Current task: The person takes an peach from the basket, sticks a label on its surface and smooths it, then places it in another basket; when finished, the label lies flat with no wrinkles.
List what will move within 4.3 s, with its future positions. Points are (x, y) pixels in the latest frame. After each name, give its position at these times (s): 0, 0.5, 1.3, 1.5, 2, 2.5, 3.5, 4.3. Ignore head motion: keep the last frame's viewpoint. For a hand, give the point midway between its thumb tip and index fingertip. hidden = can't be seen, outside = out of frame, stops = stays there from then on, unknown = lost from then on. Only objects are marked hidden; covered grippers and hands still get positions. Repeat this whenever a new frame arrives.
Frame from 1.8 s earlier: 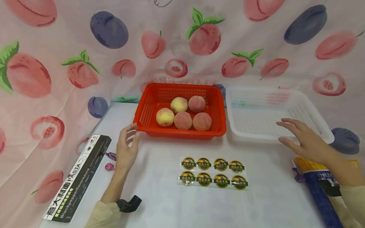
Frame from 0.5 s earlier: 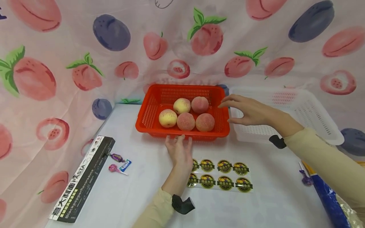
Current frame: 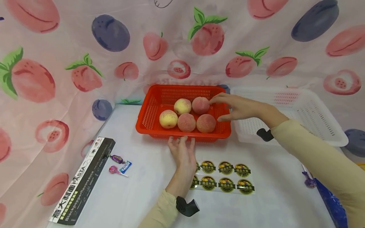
pink peach: (206, 124) (206, 124) (205, 124) (205, 124) (205, 124) (205, 124) (212, 118) (231, 134)
right hand: (213, 113) (208, 114) (205, 123) (205, 124) (203, 125) (201, 126) (212, 119) (234, 138)

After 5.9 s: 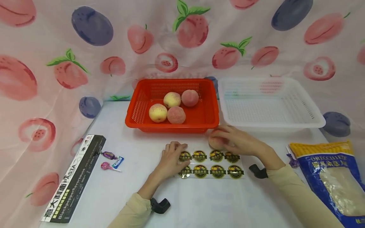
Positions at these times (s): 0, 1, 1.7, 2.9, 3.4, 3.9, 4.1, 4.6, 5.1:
sheet of round labels: (209, 164) (221, 174) (227, 176) (225, 172) stops
round black and gold label: (185, 156) (185, 156) (201, 164) (209, 155) (214, 145) (217, 140) (216, 140) (214, 142) (216, 146)
left hand: (190, 154) (203, 164) (207, 159) (203, 156) (208, 144) (211, 141) (210, 137) (214, 140) (214, 143)
right hand: (217, 142) (220, 140) (208, 161) (215, 154) (220, 146) (223, 138) (221, 136) (218, 141) (216, 143)

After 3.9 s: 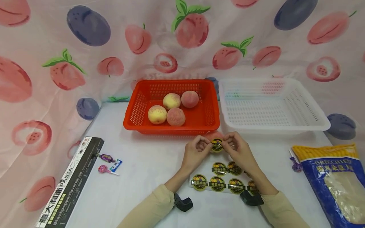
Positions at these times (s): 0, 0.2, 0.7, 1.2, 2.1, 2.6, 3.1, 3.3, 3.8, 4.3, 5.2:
pink peach: (214, 141) (214, 141) (213, 144) (213, 146) (212, 146) (212, 145) (213, 147) (212, 148) (208, 149) (201, 150) (204, 139)
round black and gold label: (217, 145) (216, 145) (214, 147) (216, 151) (214, 151) (214, 148) (214, 151) (214, 152) (213, 153) (202, 151) (203, 137)
left hand: (211, 144) (210, 139) (214, 143) (214, 146) (212, 144) (213, 146) (213, 147) (214, 148) (211, 150) (204, 152) (208, 142)
right hand: (223, 141) (221, 138) (219, 144) (216, 145) (219, 143) (219, 145) (221, 145) (222, 144) (222, 144) (269, 134) (287, 125)

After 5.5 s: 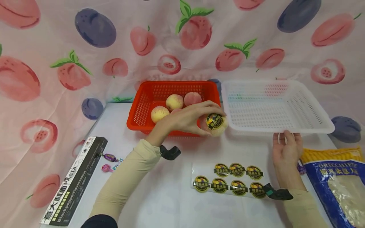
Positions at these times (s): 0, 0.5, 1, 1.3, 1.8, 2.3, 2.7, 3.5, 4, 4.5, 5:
pink peach: (214, 124) (232, 105) (239, 100) (245, 99) (246, 106) (247, 109) (247, 114) stops
round black and gold label: (214, 121) (233, 103) (242, 98) (249, 96) (251, 103) (253, 107) (253, 113) (253, 116) stops
left hand: (219, 127) (236, 109) (243, 103) (248, 101) (252, 108) (252, 112) (251, 117) (247, 112) (228, 111) (215, 136) (181, 135)
right hand: (289, 128) (289, 128) (289, 129) (288, 129) (289, 130) (290, 130) (290, 129) (289, 130) (289, 130) (294, 134) (259, 127)

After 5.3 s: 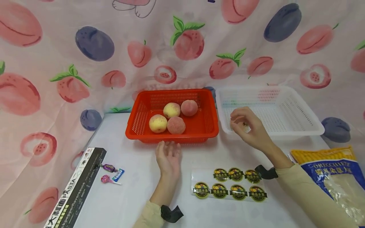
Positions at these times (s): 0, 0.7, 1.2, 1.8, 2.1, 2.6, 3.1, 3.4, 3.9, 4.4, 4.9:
right hand: (233, 122) (199, 120) (186, 114) (178, 115) (175, 119) (172, 124) (171, 129) (174, 130) (174, 130) (173, 126) (175, 123)

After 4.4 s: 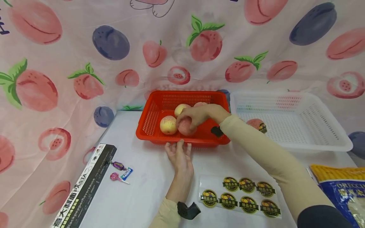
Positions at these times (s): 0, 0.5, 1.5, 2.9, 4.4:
pink peach: (187, 127) (190, 124) (211, 129) (228, 163) (227, 160)
sheet of round labels: (238, 194) (238, 194) (238, 194) (238, 194) (232, 202)
left hand: (177, 138) (178, 138) (178, 138) (179, 139) (223, 185)
right hand: (184, 129) (187, 126) (210, 133) (224, 163) (236, 186)

